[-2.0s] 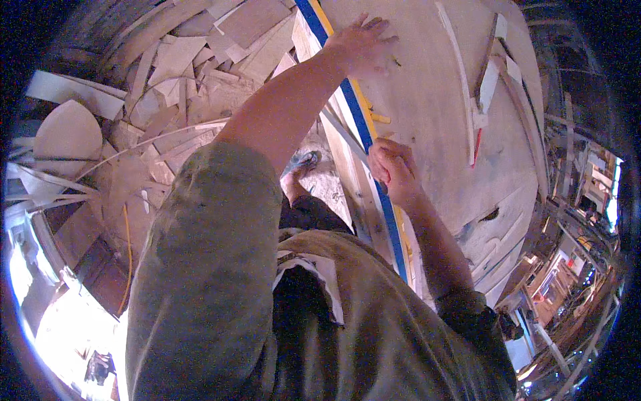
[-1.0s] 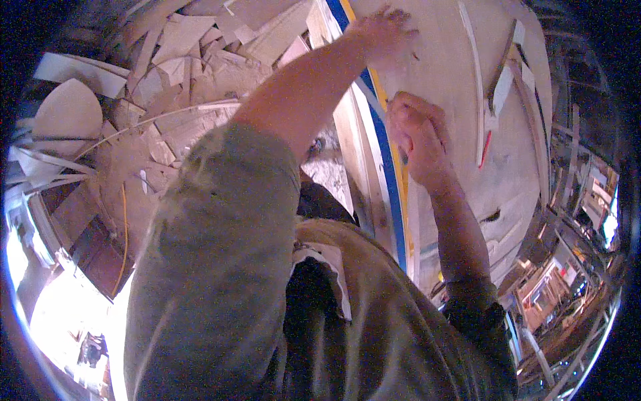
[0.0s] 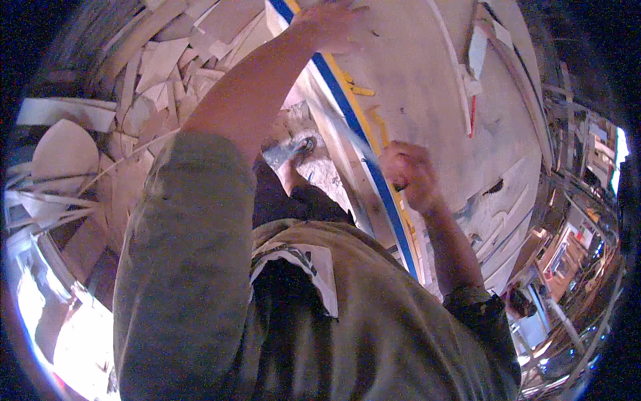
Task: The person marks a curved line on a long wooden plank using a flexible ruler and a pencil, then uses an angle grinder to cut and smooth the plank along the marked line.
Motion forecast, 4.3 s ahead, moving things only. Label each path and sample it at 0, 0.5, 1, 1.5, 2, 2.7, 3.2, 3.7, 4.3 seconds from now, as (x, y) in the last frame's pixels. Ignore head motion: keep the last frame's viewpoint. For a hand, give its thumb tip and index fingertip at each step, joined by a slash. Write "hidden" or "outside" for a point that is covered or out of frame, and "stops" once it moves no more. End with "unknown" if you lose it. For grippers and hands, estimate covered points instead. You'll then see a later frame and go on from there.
long wooden plank with blue and yellow edging: (359, 120) (363, 155) (394, 205) (388, 198) (368, 192) (365, 174) (356, 149) (364, 161) (366, 155)
hand saw with red handle: (359, 142) (417, 246) (375, 313) (379, 339) (405, 334) (436, 286) (380, 246) (350, 160) (355, 159)
left hand: (357, 47)/(365, 14) (355, 31)/(362, 1) (361, 185)/(389, 163) (362, 167)/(378, 157) (342, 169)/(361, 158) (370, 159)/(389, 126) (366, 88)/(354, 61) (367, 92)/(372, 58) (368, 94)/(375, 58)
right hand: (397, 160)/(400, 175) (459, 282)/(442, 283) (387, 352)/(372, 350) (384, 379)/(369, 374) (410, 379)/(397, 374) (457, 342)/(445, 340) (400, 271)/(395, 265) (362, 167)/(367, 179) (369, 162)/(376, 179)

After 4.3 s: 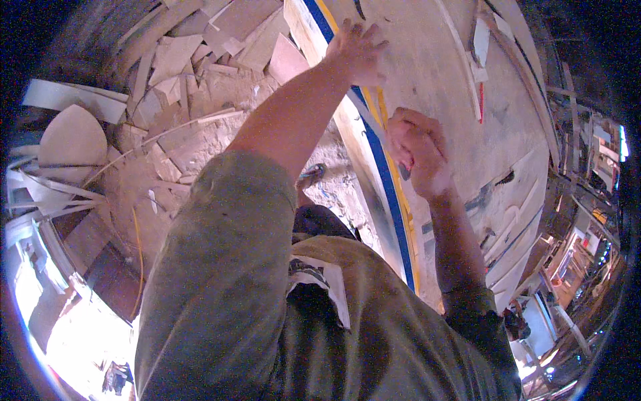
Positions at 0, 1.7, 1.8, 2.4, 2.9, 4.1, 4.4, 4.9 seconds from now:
long wooden plank with blue and yellow edging: (381, 135) (376, 138) (377, 137) (376, 122) (375, 123) (393, 167) (395, 166) (387, 165)
hand saw with red handle: (373, 120) (373, 175) (375, 176) (383, 196) (403, 214) (395, 223) (397, 228) (411, 247)
left hand: (380, 75)/(387, 43) (376, 82)/(380, 57) (379, 86)/(382, 60) (386, 75)/(392, 49) (412, 77)/(421, 49) (416, 156)/(428, 121) (419, 158)/(433, 124) (409, 144)/(421, 117)
right hand: (387, 122)/(394, 142) (396, 195)/(396, 207) (396, 199)/(396, 210) (407, 222)/(407, 227) (429, 240)/(427, 245) (413, 235)/(412, 241) (416, 243)/(417, 250) (431, 264)/(430, 270)

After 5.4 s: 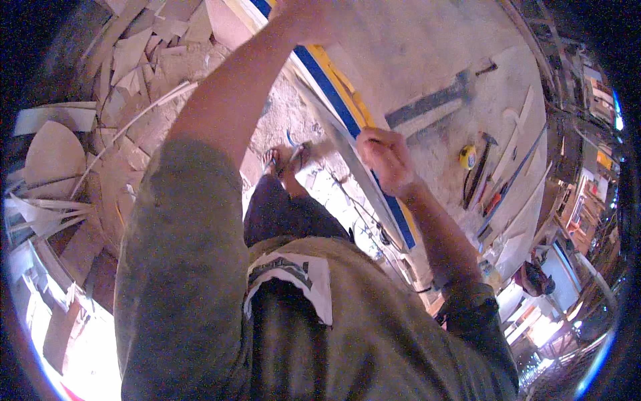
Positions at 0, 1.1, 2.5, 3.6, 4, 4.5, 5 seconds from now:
long wooden plank with blue and yellow edging: (311, 52) (317, 56) (337, 76) (336, 80) (358, 123) (354, 122) (331, 114)
hand saw with red handle: (340, 130) (360, 157) (379, 193) (385, 214) (392, 222) (402, 236) (415, 254)
left hand: (340, 34)/(347, 6) (343, 32)/(352, 1) (392, 119)/(394, 76) (389, 122)/(399, 83) (390, 121)/(409, 89) (384, 116)/(397, 80) (372, 105)/(394, 84)
right hand: (372, 145)/(375, 159) (387, 190)/(391, 195) (402, 207)/(406, 214) (406, 236)/(411, 237) (416, 244)/(415, 243) (424, 267)/(424, 260) (411, 273)/(410, 272)

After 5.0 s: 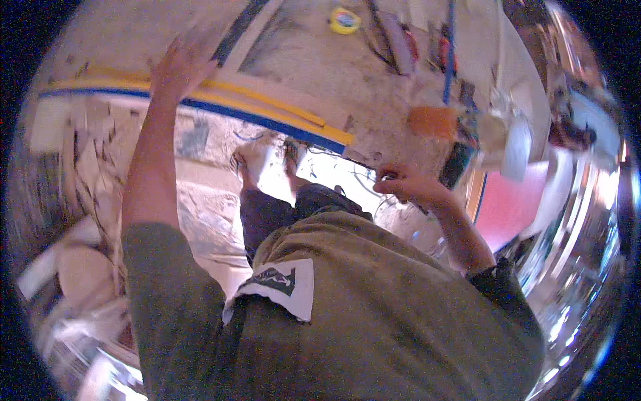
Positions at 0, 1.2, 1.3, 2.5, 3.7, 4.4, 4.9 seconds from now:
long wooden plank with blue and yellow edging: (190, 96) (145, 76) (145, 76) (148, 97) (141, 83) (162, 90) (160, 79)
hand saw with red handle: (369, 162) (373, 180) (371, 192) (338, 242) (354, 267) (352, 250) (335, 177)
left hand: (214, 61)/(215, 33) (145, 93)/(121, 83) (138, 100)/(112, 78) (101, 145)/(92, 129) (82, 50)/(83, 34) (123, 46)/(123, 37) (113, 21)/(107, 38)
right hand: (376, 188)/(381, 188) (370, 164)/(372, 162) (367, 174)/(368, 173) (341, 219)/(342, 217) (350, 243)/(358, 234) (400, 283)/(386, 265) (434, 288)/(419, 255)

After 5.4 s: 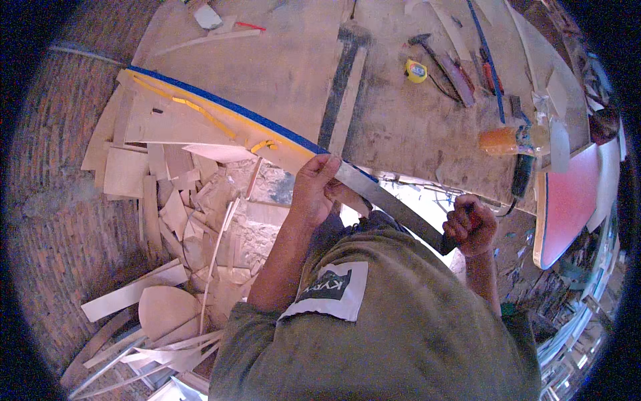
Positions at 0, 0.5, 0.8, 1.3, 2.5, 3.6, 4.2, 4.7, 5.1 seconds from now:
long wooden plank with blue and yellow edging: (250, 130) (268, 138) (270, 134) (264, 130) (258, 124) (262, 126) (272, 128) stops
hand saw with red handle: (396, 209) (406, 214) (440, 195) (434, 194) (377, 169) (399, 165) (384, 182) (390, 180) (388, 186)
left hand: (330, 159)/(336, 158) (378, 179)/(381, 178) (342, 180)/(343, 141) (325, 161)/(329, 142) (334, 144)/(331, 141) (342, 143)/(344, 121) (348, 155)/(345, 152) (356, 151)/(358, 144) (351, 154)/(350, 152)
right hand: (484, 204)/(460, 199) (411, 223)/(411, 212) (432, 193)/(431, 196) (429, 201)/(432, 194) (363, 168)/(364, 158) (391, 172)/(390, 156) (375, 184)/(377, 175) (387, 191)/(389, 174) (380, 191)/(383, 182)

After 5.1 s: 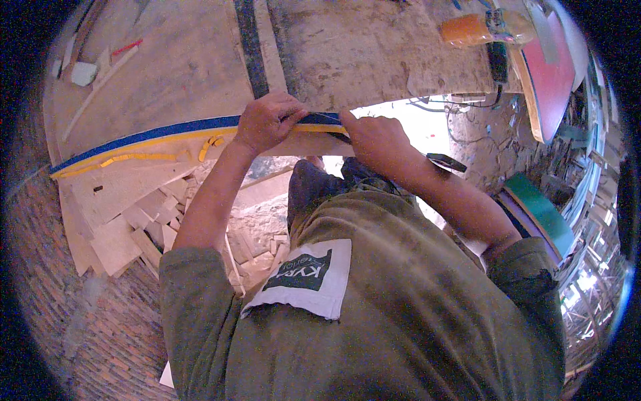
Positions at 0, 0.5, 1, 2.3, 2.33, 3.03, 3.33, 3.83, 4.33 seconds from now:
hand saw with red handle: (361, 128) (365, 120) (360, 131) (377, 121) (376, 119) (364, 116) (400, 109) (417, 102) (390, 73)
left hand: (304, 113)/(301, 110) (308, 105)/(308, 97) (303, 108)/(302, 104) (316, 128)/(312, 84) (315, 129)/(312, 80) (299, 127)/(296, 108) (296, 116)/(296, 95) (214, 125)/(207, 125) (336, 105)/(332, 96)
right hand: (355, 137)/(354, 126) (360, 139)/(359, 118) (357, 140)/(355, 125) (364, 136)/(364, 120) (365, 133)/(366, 119) (351, 128)/(357, 123) (392, 117)/(394, 106) (408, 96)/(409, 101) (378, 76)/(383, 75)

